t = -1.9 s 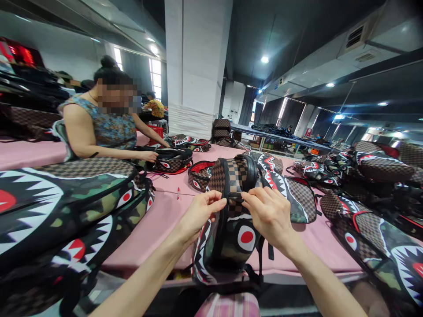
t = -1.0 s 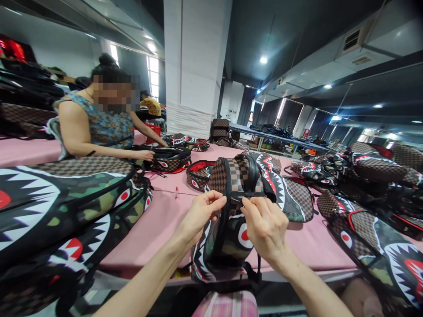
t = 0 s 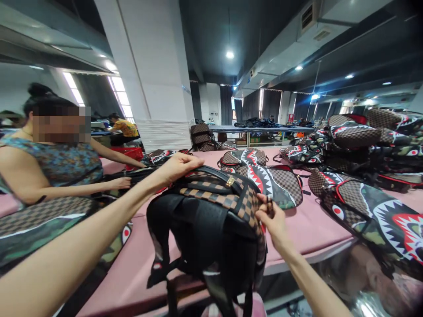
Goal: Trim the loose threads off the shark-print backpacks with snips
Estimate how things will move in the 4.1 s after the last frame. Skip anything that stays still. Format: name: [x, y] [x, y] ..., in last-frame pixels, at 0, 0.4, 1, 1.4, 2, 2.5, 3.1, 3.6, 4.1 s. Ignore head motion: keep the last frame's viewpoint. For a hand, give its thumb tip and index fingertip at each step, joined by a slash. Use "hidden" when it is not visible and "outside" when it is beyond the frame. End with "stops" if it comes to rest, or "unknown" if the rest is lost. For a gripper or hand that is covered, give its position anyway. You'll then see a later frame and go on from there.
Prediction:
shark-print checkered and camo backpack: [208, 236] [230, 232] [236, 232] [236, 233] [237, 231] [235, 232] [236, 234] [237, 232] [210, 235]
small metal thread snips: [270, 208] [271, 212] [277, 202] [269, 200] [266, 197] [266, 198] [265, 197] [277, 194] [272, 202]
right hand: [260, 209]/[262, 196] [257, 212]/[258, 201] [274, 204]/[272, 197] [273, 204]/[268, 201] [271, 201]/[267, 199] [272, 202]/[268, 200] [270, 198]/[266, 196] [276, 202]/[273, 197] [264, 201]/[264, 196]

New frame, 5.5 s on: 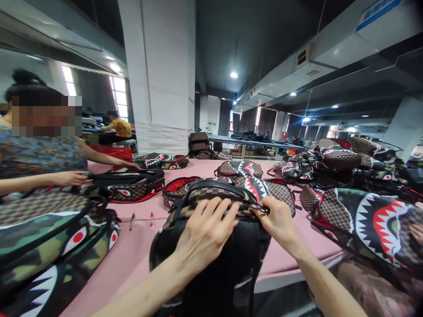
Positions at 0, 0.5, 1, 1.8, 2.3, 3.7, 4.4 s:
shark-print checkered and camo backpack: [211, 248] [208, 245] [205, 245] [207, 240] [208, 252] [207, 244] [212, 242]
small metal thread snips: [262, 209] [254, 204] [247, 181] [220, 183] [219, 185] hidden [256, 205]
left hand: [236, 223]/[242, 208] [237, 234]/[234, 216] [230, 231]/[228, 202] [234, 245]/[222, 223] [222, 253]/[210, 254] [225, 216]/[221, 224] [199, 186]/[203, 193]
right hand: [258, 207]/[259, 213] [250, 205]/[251, 208] [235, 181]/[232, 189] [213, 186]/[212, 194] [210, 188]/[215, 196] unknown

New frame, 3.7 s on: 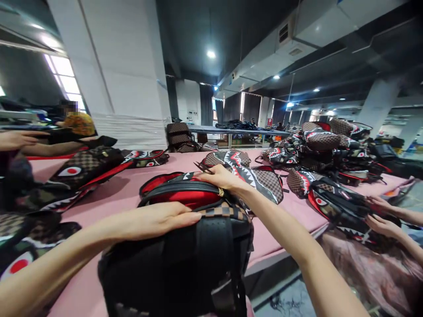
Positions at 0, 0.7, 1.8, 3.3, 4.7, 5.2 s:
shark-print checkered and camo backpack: [180, 254] [187, 249] [184, 257] [189, 302] [190, 303] [194, 303]
small metal thread snips: hidden [239, 198] [248, 218] [224, 263] [251, 275] [235, 247]
left hand: [201, 217]/[199, 225] [159, 187]/[171, 193] [170, 264]/[179, 263] [208, 298]/[201, 293] outside [184, 231]/[187, 225]

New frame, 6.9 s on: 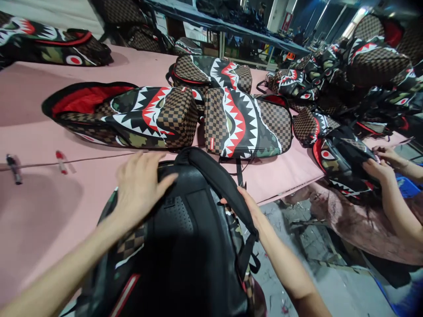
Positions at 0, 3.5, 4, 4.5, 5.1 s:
shark-print checkered and camo backpack: [177, 242] [160, 298] [159, 305] [161, 299] [169, 277]
small metal thread snips: hidden [273, 262] [271, 265] [269, 255] [227, 259]
right hand: [236, 188]/[224, 196] [266, 257]/[257, 246] [267, 256]/[254, 245] [252, 250]/[248, 237] [189, 189]/[195, 195]

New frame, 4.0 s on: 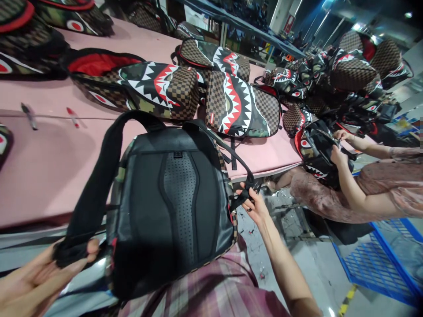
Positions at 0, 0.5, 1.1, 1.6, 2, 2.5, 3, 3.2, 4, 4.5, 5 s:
shark-print checkered and camo backpack: [172, 207] [172, 207] [176, 199] [175, 193] [178, 194] [179, 192] [179, 195] [179, 196] [163, 187] [159, 199] [152, 206]
small metal thread snips: [251, 195] [250, 188] [220, 187] [192, 186] [198, 180] [199, 164] [200, 163] [200, 163] [201, 161] [197, 200] [192, 205]
right hand: [249, 188]/[240, 185] [239, 185]/[236, 180] [192, 145]/[196, 152] [185, 177]/[193, 178] [195, 172]/[199, 174] [195, 163]/[192, 157] [192, 159]/[190, 155] [190, 159]/[189, 159] [196, 168]/[191, 163] [200, 204]/[198, 202] [197, 206]/[192, 205]

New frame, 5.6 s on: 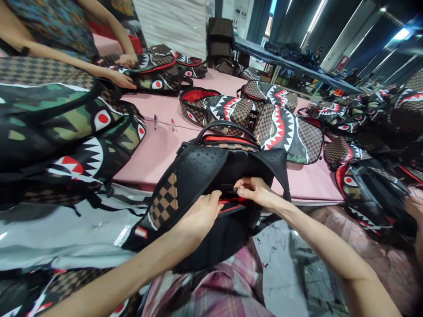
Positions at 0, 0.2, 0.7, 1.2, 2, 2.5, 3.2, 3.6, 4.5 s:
shark-print checkered and camo backpack: [215, 201] [216, 205] [222, 202] [220, 202] [217, 197] [219, 185] [232, 173] [237, 175] [237, 176]
small metal thread snips: [237, 188] [241, 189] [249, 200] hidden hidden [249, 161] [288, 183] [266, 226] [254, 224]
left hand: [220, 206]/[221, 205] [227, 205]/[227, 203] [228, 204]/[228, 210] [223, 200]/[221, 209] [220, 190]/[219, 199] [217, 212]/[216, 212] [211, 223]/[206, 203] [227, 222]/[228, 210] [238, 223]/[236, 231]
right hand: [237, 193]/[237, 192] [241, 191]/[241, 191] [248, 202]/[244, 198] [242, 209]/[241, 208] [237, 196]/[236, 198] [249, 169]/[246, 161] [278, 183]/[272, 188] [258, 227]/[260, 218] [254, 225]/[253, 223]

